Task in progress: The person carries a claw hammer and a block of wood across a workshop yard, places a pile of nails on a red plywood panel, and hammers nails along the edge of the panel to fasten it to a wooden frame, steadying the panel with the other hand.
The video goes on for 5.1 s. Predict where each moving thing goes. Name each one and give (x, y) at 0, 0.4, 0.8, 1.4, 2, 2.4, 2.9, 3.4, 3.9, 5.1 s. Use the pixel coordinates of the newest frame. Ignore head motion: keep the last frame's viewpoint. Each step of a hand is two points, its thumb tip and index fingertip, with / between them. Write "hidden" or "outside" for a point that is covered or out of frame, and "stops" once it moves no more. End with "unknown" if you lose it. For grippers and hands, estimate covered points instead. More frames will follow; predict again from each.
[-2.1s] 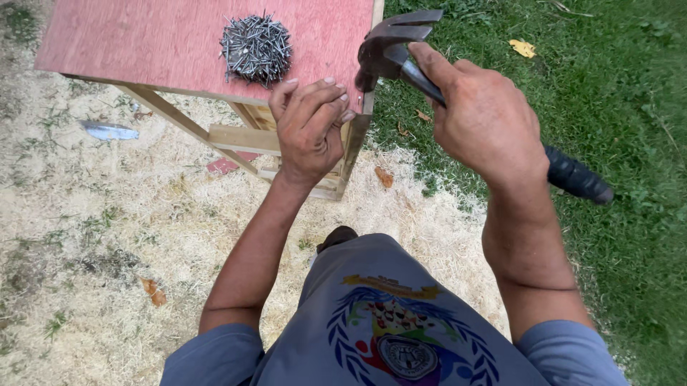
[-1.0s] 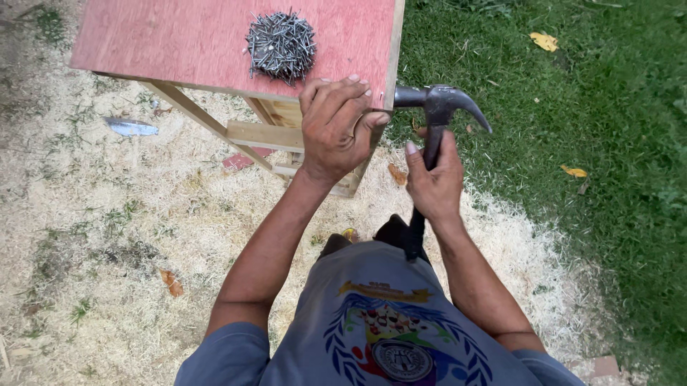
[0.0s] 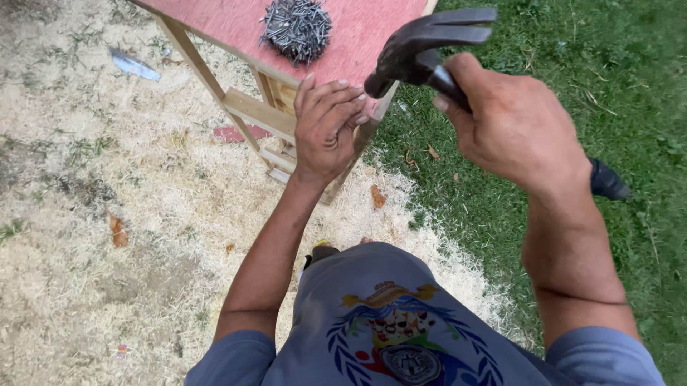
claw hammer with black grip: (451, 86) (553, 67) (534, 79) (571, 76) (486, 77) (519, 68) (445, 100) (431, 114) (459, 137) (453, 170)
left hand: (362, 112)/(363, 105) (365, 113)/(369, 107) (362, 112)/(369, 106) (365, 112)/(350, 89) (356, 110)/(345, 85) (356, 110)/(342, 82) (358, 110)/(341, 82) (361, 106)/(344, 79) (261, 84)/(248, 86) (253, 31)/(247, 31)
right hand: (437, 99)/(454, 77) (521, 80)/(545, 37) (509, 98)/(533, 68) (536, 82)/(564, 49) (469, 86)/(486, 66) (495, 84)/(512, 43) (452, 109)/(454, 89) (444, 134)/(448, 112) (428, 137)/(442, 133) (426, 163)/(436, 167)

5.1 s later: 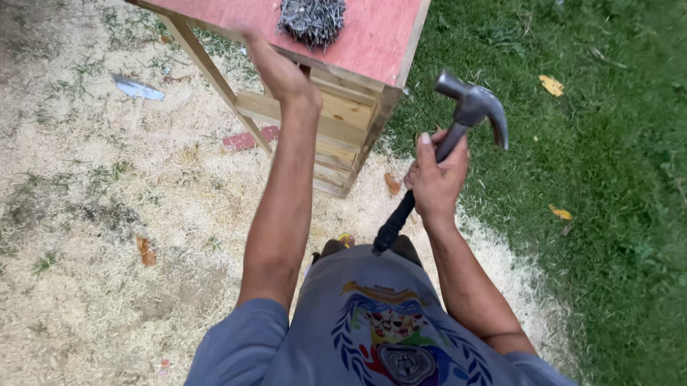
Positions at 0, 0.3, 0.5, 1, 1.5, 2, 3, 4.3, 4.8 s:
claw hammer with black grip: (451, 139) (451, 120) (442, 107) (422, 86) (379, 92) (358, 143) (215, 90) (143, 29) (176, 76)
red plywood panel: (354, 30) (354, 30) (354, 30) (354, 30) (354, 30) (354, 30) (354, 30) (354, 30) outside
left hand: (236, 31)/(231, 34) (329, 37)/(320, 19) (350, 33)/(341, 12) (345, 16)/(330, 17) outside outside (196, 1)/(194, 1) (192, 31)/(192, 29) outside
right hand: (423, 137)/(434, 139) (422, 127)/(434, 122) (413, 115)/(424, 108) (391, 97)/(402, 87) (347, 85)/(366, 83) (323, 132)/(347, 132) (198, 81)/(219, 96) (135, 36)/(146, 27) (164, 42)/(196, 62)

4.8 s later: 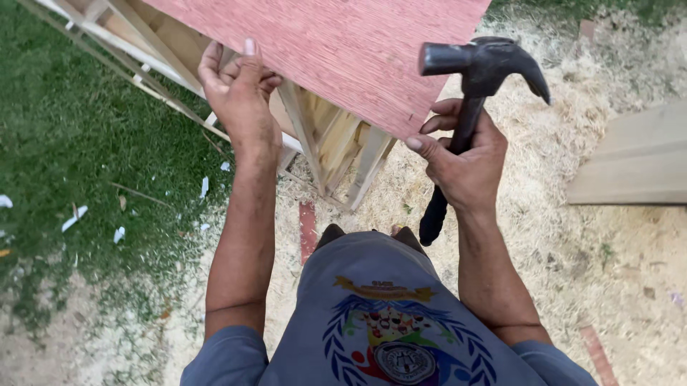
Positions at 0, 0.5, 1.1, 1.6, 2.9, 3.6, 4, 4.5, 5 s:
claw hammer with black grip: (468, 118) (462, 139) (446, 145) (453, 155) outside outside outside outside outside
red plywood panel: (343, 43) (336, 32) (291, 12) outside outside outside outside outside outside
left hand: (251, 50)/(223, 42) (216, 0)/outside outside outside outside outside outside outside outside
right hand: (408, 138)/(435, 111) (410, 142)/(437, 115) (406, 148)/(426, 122) (415, 155)/(434, 129) outside outside outside outside outside

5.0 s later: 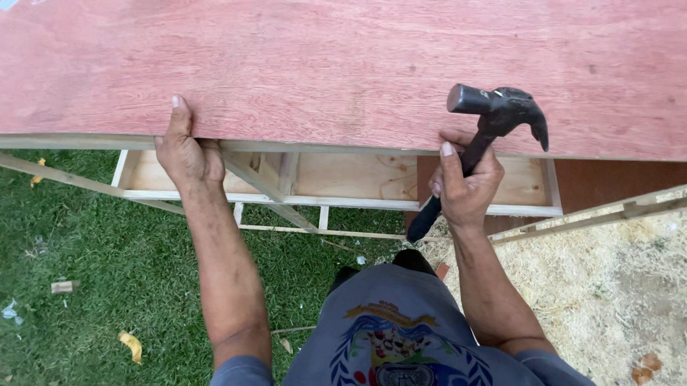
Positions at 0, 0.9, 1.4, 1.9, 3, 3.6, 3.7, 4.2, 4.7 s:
claw hammer with black grip: (476, 150) (630, 194) outside outside outside outside outside outside outside
red plywood panel: (343, 73) (469, 81) outside outside outside outside outside outside outside
left hand: (175, 98)/(174, 87) (212, 131)/(166, 138) outside outside outside outside outside outside outside
right hand: (448, 146)/(447, 134) (596, 178)/(606, 156) outside outside outside outside outside outside outside

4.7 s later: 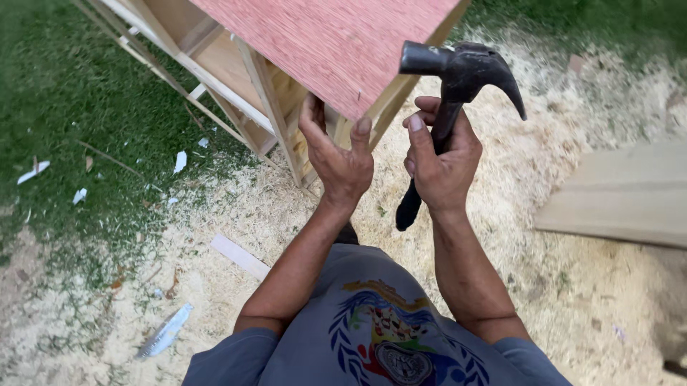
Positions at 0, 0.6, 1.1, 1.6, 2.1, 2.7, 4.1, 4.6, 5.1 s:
claw hammer with black grip: (447, 118) (429, 62) (388, 54) (393, 50) (422, 52) (489, 8) outside outside (459, 14)
red plywood panel: (338, 41) outside outside outside outside outside stops
left hand: (365, 120)/(312, 93) (351, 111)/(316, 88) (327, 120)/(286, 99) (326, 117)/(287, 99) (324, 123)/(286, 102) (436, 63)/(431, 53) outside (404, 11)/(403, 13) (335, 137)/(336, 138)
right hand: (416, 119)/(422, 102) (405, 80)/(402, 61) (367, 79)/(369, 55) (371, 77)/(372, 50) (436, 59)/(411, 69) (505, 11)/(472, 26) outside outside (460, 30)/(447, 38)

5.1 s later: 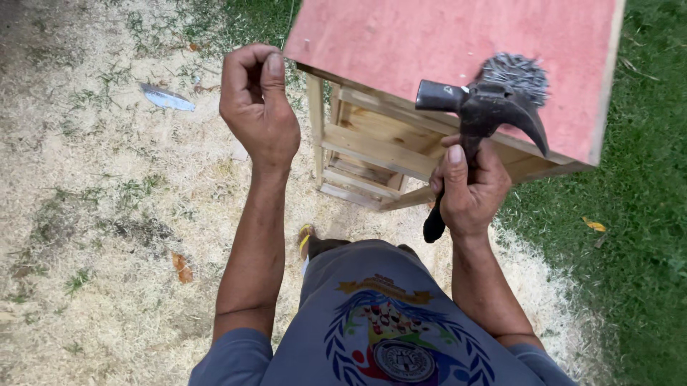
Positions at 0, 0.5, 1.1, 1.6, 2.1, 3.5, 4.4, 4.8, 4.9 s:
claw hammer with black grip: (470, 139) (403, 133) (396, 93) (391, 89) (412, 110) (446, 93) (637, 189) (659, 138) (653, 137)
red plywood panel: (451, 51) (445, 60) (467, 45) (478, 59) (449, 65) stops
ball-shaped clump of nails: (513, 80) (513, 80) (513, 80) (513, 80) (513, 80) (513, 80) (530, 100) hidden hidden
left hand: (277, 54)/(279, 59) (296, 37)/(294, 36) (306, 40)/(303, 40) (303, 39)/(302, 35) (297, 37)/(295, 32) (391, 76)/(392, 87) (525, 137)/(535, 63) (460, 10)/(456, 19) (456, 13)/(453, 22)
right hand: (455, 147)/(445, 144) (370, 121)/(386, 126) (356, 78)/(383, 78) (353, 78)/(379, 73) (384, 99)/(405, 97) (445, 105)/(466, 93) (584, 164)/(611, 172) (620, 136)/(656, 150) (615, 134)/(654, 143)

